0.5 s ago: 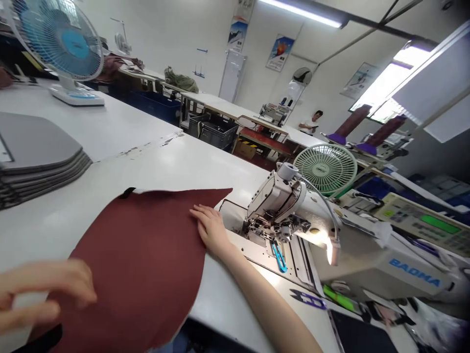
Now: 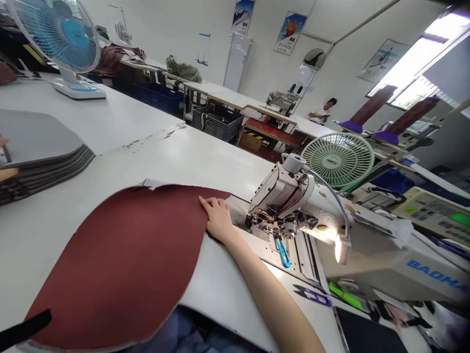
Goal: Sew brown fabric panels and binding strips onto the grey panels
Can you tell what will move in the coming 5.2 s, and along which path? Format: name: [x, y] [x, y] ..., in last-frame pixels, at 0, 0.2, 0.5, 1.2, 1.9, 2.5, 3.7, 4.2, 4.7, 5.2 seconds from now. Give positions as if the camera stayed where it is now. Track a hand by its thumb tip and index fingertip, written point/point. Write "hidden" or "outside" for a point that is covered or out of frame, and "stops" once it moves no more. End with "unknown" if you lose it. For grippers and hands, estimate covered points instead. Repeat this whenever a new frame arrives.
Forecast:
brown fabric panel: [125, 260] [118, 260] [148, 299] [210, 308] [210, 302] [209, 307] [211, 308] [214, 307] [209, 302] [208, 293]
grey panel with white strips: [102, 175] [121, 184] [147, 195] [195, 229] [202, 223] [203, 224] [207, 222] [211, 221] [212, 214] [215, 208]
right hand: [202, 215]/[198, 199] [201, 215]/[195, 202] [204, 242]/[198, 226] [228, 282]/[218, 262] [230, 281]/[219, 260] [236, 277]/[225, 261] [236, 268]/[228, 254] [241, 282]/[232, 259] [246, 257]/[235, 243] [244, 296]/[230, 266]

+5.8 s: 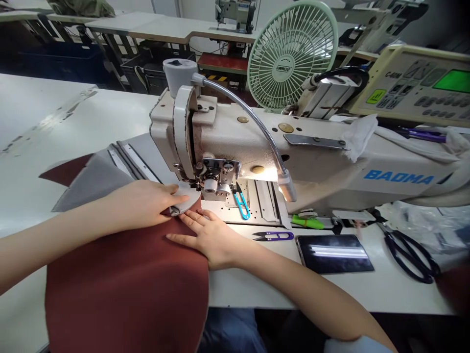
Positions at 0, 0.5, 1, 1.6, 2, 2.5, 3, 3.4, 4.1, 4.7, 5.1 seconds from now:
brown fabric panel: [125, 279] [107, 272] [102, 273] [122, 273] [125, 257] [118, 238] [118, 239] [114, 240] [129, 240] stops
grey panel with white strips: [125, 175] [128, 164] [112, 166] [124, 172] [123, 177] [124, 177] [123, 175] [122, 176] [122, 168] [119, 174] [117, 168]
left hand: [174, 210]/[190, 199] [187, 206]/[187, 205] [191, 204]/[190, 205] [158, 215]/[173, 204] [180, 220]/[180, 217] [177, 215]/[197, 202] [177, 215]/[196, 202] [178, 215]/[194, 200] [184, 204]/[197, 196] [185, 206]/[194, 201] [185, 205]/[196, 201]
right hand: [188, 261]/[168, 235] [183, 246]/[170, 218] [170, 262]/[161, 228] [170, 256]/[155, 240] [165, 272]/[158, 256] [165, 272]/[156, 254] [165, 271]/[158, 255] [166, 270]/[156, 251] [176, 252]/[162, 240] [178, 250]/[164, 240] [177, 247]/[163, 237]

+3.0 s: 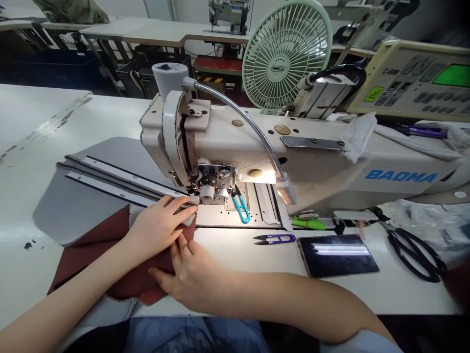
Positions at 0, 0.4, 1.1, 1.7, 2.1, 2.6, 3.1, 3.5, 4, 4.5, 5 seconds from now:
brown fabric panel: [114, 250] [110, 251] [126, 250] [126, 251] [128, 252] [128, 243] [130, 231] [161, 241] [123, 228] [127, 212] [133, 195]
grey panel with white strips: [117, 183] [116, 184] [116, 176] [113, 182] [111, 176] [112, 170] [112, 169] [107, 170] [103, 153] [110, 147] [116, 146]
left hand: [175, 221]/[194, 207] [176, 222]/[192, 205] [181, 210]/[195, 201] [183, 212]/[192, 206] [183, 210]/[194, 206] [186, 207]/[192, 209] [190, 203]/[190, 207] [164, 226]/[180, 215] [168, 233]/[185, 226] [178, 217]/[190, 218] [182, 208]/[190, 215]
right hand: [164, 280]/[156, 264] [165, 280]/[154, 260] [174, 260]/[160, 248] [177, 258]/[162, 248] [176, 254]/[161, 245] [180, 243]/[166, 235] [179, 231]/[172, 227] [173, 279]/[158, 263] [163, 287]/[165, 248] [172, 258]/[171, 236] [169, 254]/[172, 228]

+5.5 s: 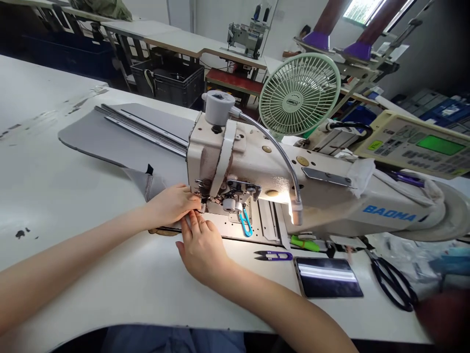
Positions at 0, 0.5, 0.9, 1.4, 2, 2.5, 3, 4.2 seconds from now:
brown fabric panel: [151, 184] [152, 181] [153, 179] [151, 180] [35, 208] outside outside [57, 337]
grey panel with white strips: [136, 139] [137, 138] [135, 138] [132, 138] [122, 166] [88, 191] [127, 202] [126, 207]
left hand: [191, 206]/[196, 211] [194, 199]/[196, 203] [197, 198]/[198, 202] [198, 199]/[196, 203] [52, 246]/[74, 235] unknown
right hand: [174, 242]/[183, 216] [179, 232]/[187, 210] [178, 232]/[187, 210] [182, 229]/[183, 212] [181, 240]/[169, 230] [157, 226]/[156, 225] [185, 237]/[181, 232] [264, 212]/[264, 216]

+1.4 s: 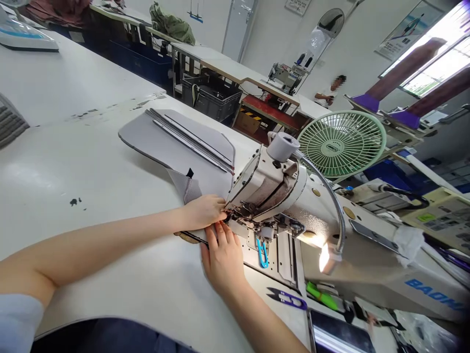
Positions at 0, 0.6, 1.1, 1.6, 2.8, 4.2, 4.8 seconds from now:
brown fabric panel: [187, 186] [101, 189] outside outside [89, 319] [96, 320] [90, 326]
grey panel with white strips: [184, 147] [172, 170] [139, 184] [164, 202] [168, 209] [174, 212] [173, 212]
left hand: [222, 216]/[218, 218] [100, 226]/[117, 221] unknown
right hand: [203, 242]/[207, 225] [204, 254]/[195, 240] [182, 232]/[180, 230] [203, 251]/[199, 244] [282, 248]/[280, 252] [205, 267]/[203, 251] outside

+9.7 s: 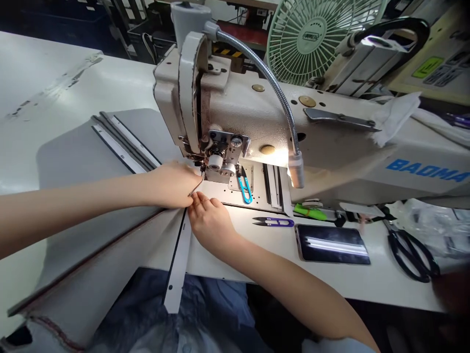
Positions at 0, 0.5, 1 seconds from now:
brown fabric panel: [95, 284] [98, 270] [109, 249]
grey panel with white strips: [123, 162] [113, 157] [116, 151]
white binding strip with black edge: [181, 245] [188, 228] [185, 225]
left hand: [191, 192]/[190, 191] [194, 200]/[192, 196] [199, 187]/[199, 183]

